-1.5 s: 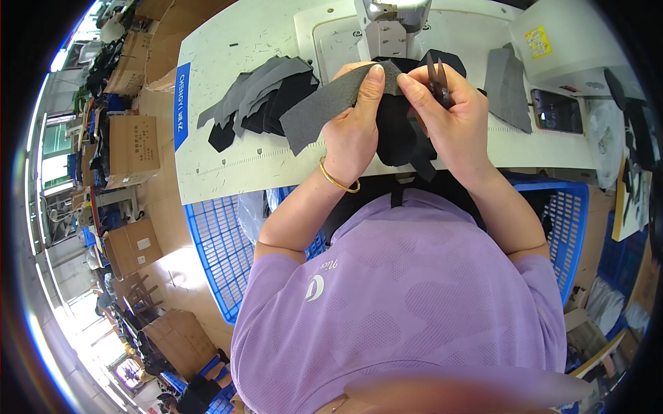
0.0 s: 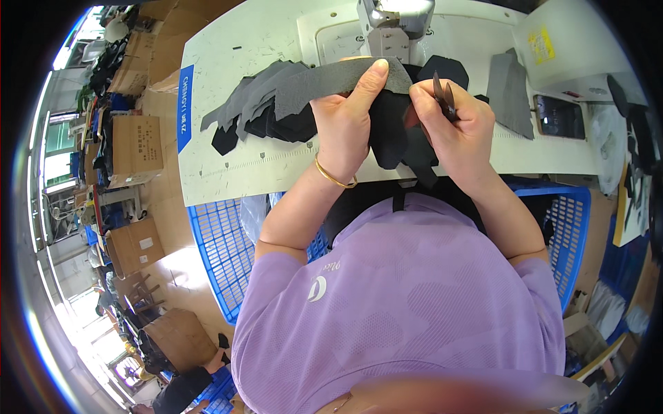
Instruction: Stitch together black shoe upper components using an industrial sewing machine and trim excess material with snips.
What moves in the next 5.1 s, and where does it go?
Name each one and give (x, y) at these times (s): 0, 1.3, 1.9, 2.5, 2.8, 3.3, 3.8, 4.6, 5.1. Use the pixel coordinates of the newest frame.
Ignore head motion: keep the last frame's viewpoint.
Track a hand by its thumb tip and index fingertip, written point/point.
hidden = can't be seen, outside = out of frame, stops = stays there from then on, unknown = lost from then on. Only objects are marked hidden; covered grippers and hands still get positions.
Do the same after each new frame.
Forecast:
black thread snips: (444, 99) (425, 28) (422, 33) (424, 30) (419, 29) (416, 38) (406, 48) (405, 58) (362, 86)
grey fabric strip: (337, 80) outside outside (331, 1) outside outside outside outside (275, 67)
black shoe upper piece: (390, 126) (355, 59) (355, 59) (350, 60) (343, 54) (344, 39) (347, 35) (344, 40) (316, 109)
left hand: (380, 65)/(381, 71) (362, 2)/(366, 3) (361, 2)/(365, 4) (369, 14)/(370, 16) (360, 8)/(364, 8) outside outside (335, 5)/outside (304, 81)/(298, 74)
right hand: (414, 92)/(412, 100) (392, 31)/(389, 46) (391, 31)/(388, 50) (393, 29)/(390, 47) (388, 27)/(382, 44) (387, 39)/(376, 51) (379, 52)/(372, 65) (388, 68)/(380, 83) (361, 94)/(380, 86)

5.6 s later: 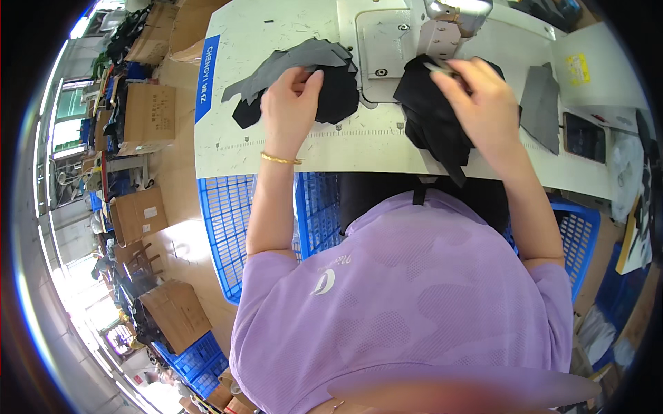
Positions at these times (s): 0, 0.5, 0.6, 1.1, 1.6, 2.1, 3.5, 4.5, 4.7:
black thread snips: (443, 70) (498, 98) (501, 101) (523, 117) (492, 102) hidden (555, 51) (509, 77) (480, 79)
grey fabric strip: hidden hidden hidden hidden hidden hidden (533, 94) (397, 129) (380, 82)
black shoe upper piece: hidden hidden hidden hidden (420, 93) (431, 107) (411, 116) (424, 135) (426, 125)
long black fabric piece: hidden hidden hidden (496, 114) (455, 106) hidden hidden hidden hidden
left hand: (318, 74)/(309, 77) (457, 144)/(454, 95) (454, 150)/(453, 96) (453, 148)/(462, 96) (414, 87)/(400, 64) (428, 104)/(425, 99) (421, 78)/(420, 74) (425, 77)/(424, 73) (422, 85)/(427, 70)
right hand: (438, 79)/(451, 68) (490, 97)/(505, 75) (491, 105)/(506, 82) (505, 124)/(515, 111) (469, 103)/(468, 92) (514, 90)/(518, 76) (545, 49)/(543, 37) (466, 87)/(462, 81) (447, 77)/(453, 83)

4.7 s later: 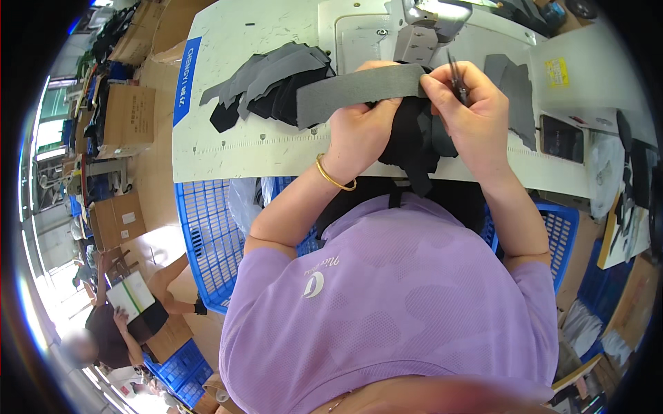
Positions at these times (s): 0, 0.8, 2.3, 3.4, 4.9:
black thread snips: (458, 85) (447, 99) (456, 111) (455, 95) (450, 34)
grey fabric strip: (357, 87) (347, 104) (354, 84) (351, 53) outside
black shoe upper piece: (402, 129) (402, 134) (403, 129) (397, 109) (371, 51)
left hand: (399, 90)/(405, 76) (399, 81)/(401, 78) (403, 75)/(400, 74) (401, 48)/(397, 47) (396, 11)/(396, 10)
right hand: (425, 82)/(430, 89) (423, 93)/(426, 99) (434, 103)/(426, 112) (424, 83)/(428, 84) (428, 25)/(419, 52)

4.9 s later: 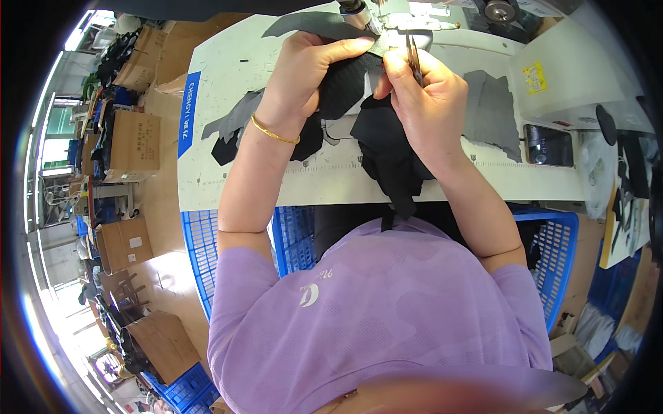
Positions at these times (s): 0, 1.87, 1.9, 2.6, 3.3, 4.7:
black thread snips: (414, 62) (398, 93) (399, 93) (385, 105) (469, 115) (479, 76)
grey fabric strip: (323, 24) (304, 12) (304, 12) (271, 71) (272, 105) (272, 105)
black shoe upper piece: (345, 88) (342, 64) (342, 64) (308, 121) (286, 136) (286, 136)
left hand: (364, 47)/(366, 44) (352, 25)/(359, 13) (353, 25)/(359, 13) (303, 72)/(306, 73) (268, 117)/(254, 115) (362, 125)/(372, 120)
right hand: (392, 57)/(387, 84) (375, 87)/(369, 101) (374, 88)/(369, 103) (382, 116)/(392, 105) (447, 110)/(458, 108) (476, 78)/(473, 62)

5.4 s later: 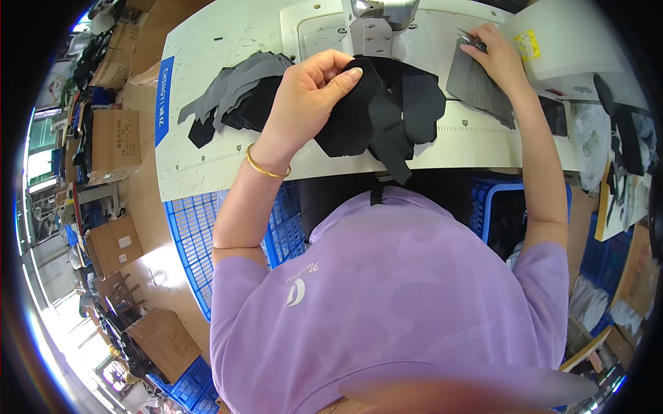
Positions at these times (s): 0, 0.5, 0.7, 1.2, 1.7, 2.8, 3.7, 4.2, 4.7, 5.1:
black thread snips: (473, 41) (496, 51) (541, 44) (433, 69) (430, 76) (440, 76) (430, 66) (424, 20) (419, 18) (416, 15)
grey fabric strip: (485, 83) (476, 82) (391, 73) (326, 89) (314, 90) (320, 85) (303, 56) outside outside outside
black shoe upper piece: (350, 116) (350, 107) (360, 62) (383, 110) (377, 107) (382, 108) (364, 90) (339, 48) (335, 45) (329, 44)
left hand: (356, 73)/(359, 75) (353, 68)/(360, 68) (356, 58)/(360, 61) (370, 77)/(373, 62) (361, 66)/(370, 75) (367, 64)/(370, 60) (343, 42)/(345, 43) outside outside outside
right hand: (466, 44)/(472, 35) (485, 53)/(481, 45) (513, 52)/(500, 41) (389, 66)/(398, 71) (389, 74)/(397, 75) (396, 69)/(397, 69) (390, 62)/(386, 71) (382, 19)/(373, 26) (378, 18)/(368, 29) (376, 18)/(372, 34)

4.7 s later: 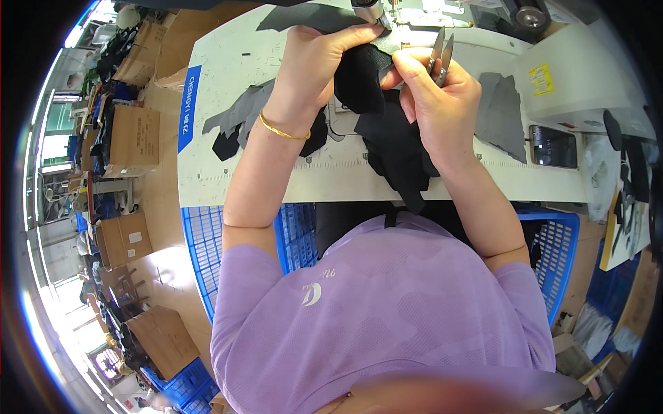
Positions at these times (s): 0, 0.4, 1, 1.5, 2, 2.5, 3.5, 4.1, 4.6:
black thread snips: (439, 60) (437, 56) (433, 62) (421, 72) (417, 73) (422, 73) (377, 97) (404, 183) (414, 196)
grey fabric strip: (319, 16) (343, 21) (319, 9) (287, 10) (281, 11) (275, 10) (262, 88) (268, 101) (268, 101)
black shoe upper piece: (359, 79) (355, 78) (354, 66) (354, 54) (353, 55) (351, 56) (309, 127) (301, 117) (301, 117)
left hand: (366, 28)/(371, 21) (380, 35)/(389, 34) (369, 27)/(376, 19) (365, 16)/(375, 5) (365, 16)/(376, 2) (350, 14)/(359, 13) (303, 93)/(298, 96) (392, 129)/(365, 101) (389, 128)/(390, 109)
right hand: (401, 58)/(392, 68) (400, 58)/(395, 74) (399, 64)/(388, 69) (385, 72)/(378, 78) (384, 77)/(375, 85) (399, 80)/(381, 90) (370, 107)/(386, 98) (395, 200)/(405, 169) (414, 210)/(416, 183)

